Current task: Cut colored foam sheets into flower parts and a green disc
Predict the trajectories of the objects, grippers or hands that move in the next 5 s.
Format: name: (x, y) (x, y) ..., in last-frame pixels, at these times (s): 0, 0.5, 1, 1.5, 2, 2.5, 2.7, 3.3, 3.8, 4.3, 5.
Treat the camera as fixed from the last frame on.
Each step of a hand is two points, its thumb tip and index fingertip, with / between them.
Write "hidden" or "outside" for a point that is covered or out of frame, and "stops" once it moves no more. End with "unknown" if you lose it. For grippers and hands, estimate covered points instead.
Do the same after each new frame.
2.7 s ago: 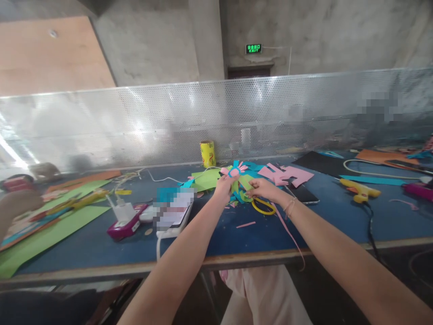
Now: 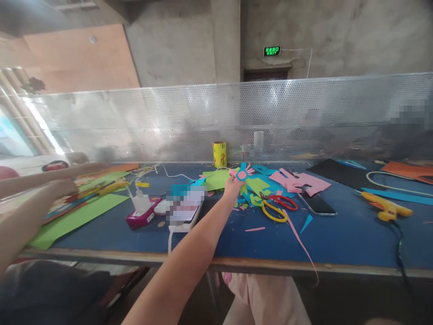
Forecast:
pink and blue foam flower with green leaves: (242, 175) (243, 175) (248, 178) (253, 181) (254, 182) (255, 181) (256, 182) (256, 183) stops

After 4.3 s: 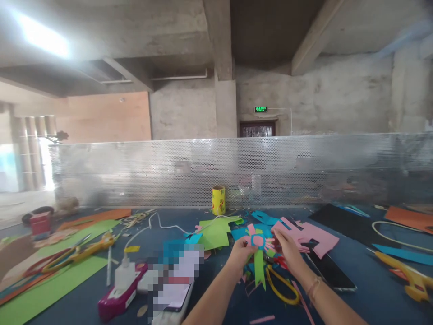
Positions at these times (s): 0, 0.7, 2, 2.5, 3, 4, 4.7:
pink and blue foam flower with green leaves: (258, 241) (255, 242) (249, 240) (249, 236) (248, 237) (245, 240) (242, 239)
scissors with yellow and red handles: (278, 274) (278, 274) (273, 269) (281, 237) (264, 235) (264, 249) (261, 251)
left hand: (262, 247)/(256, 244) (257, 244)/(252, 244) (253, 248)/(242, 233) (250, 243)/(242, 235) unknown
right hand: (272, 229)/(270, 235) (275, 234)/(277, 242) (291, 278)/(285, 272) (287, 244)/(286, 249) (266, 244)/(267, 237) (264, 256)/(266, 245) (259, 259)/(264, 252)

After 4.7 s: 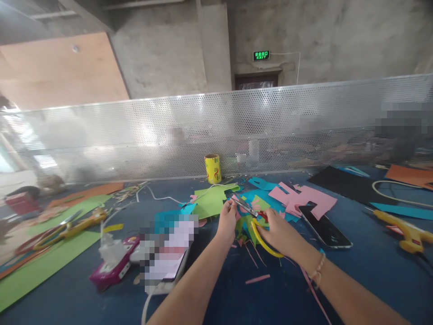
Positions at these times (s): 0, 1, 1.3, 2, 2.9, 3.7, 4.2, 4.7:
pink and blue foam flower with green leaves: (238, 208) (240, 208) (240, 209) (240, 207) (252, 236) (261, 199) (246, 206) (231, 198)
scissors with yellow and red handles: (258, 220) (257, 221) (256, 222) (255, 219) (267, 214) (295, 197) (281, 202) (277, 217)
left hand: (237, 200)/(238, 203) (240, 200)/(239, 202) (240, 201)/(239, 203) (238, 200)/(239, 203) (256, 220)/(258, 223) (242, 202)/(251, 207) (248, 203)/(240, 221) (235, 199)/(223, 204)
right hand: (256, 225)/(260, 218) (255, 226)/(261, 220) (256, 227)/(261, 219) (257, 226)/(264, 220) (259, 219)/(263, 211) (275, 198)/(282, 198) (264, 205)/(274, 206) (273, 222)/(278, 215)

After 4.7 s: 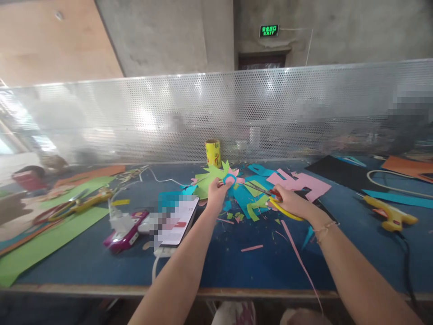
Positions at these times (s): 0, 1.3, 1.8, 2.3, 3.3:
left hand: (234, 182)/(222, 186) (240, 186)/(232, 183) (239, 184)/(230, 182) (239, 184)/(230, 183) (240, 185)/(231, 185)

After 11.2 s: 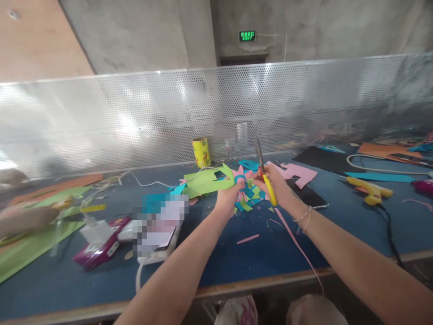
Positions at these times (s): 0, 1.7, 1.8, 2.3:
pink and blue foam flower with green leaves: (239, 181) (232, 181) (234, 183) (267, 190)
scissors with yellow and red handles: (264, 175) (263, 178) (263, 179) (276, 169)
left hand: (244, 182)/(238, 180) (239, 178)/(233, 181) (242, 180)/(236, 183) (261, 202)/(260, 188)
right hand: (250, 181)/(259, 175) (251, 180)/(259, 179) (250, 180)/(258, 179) (263, 176)/(269, 175)

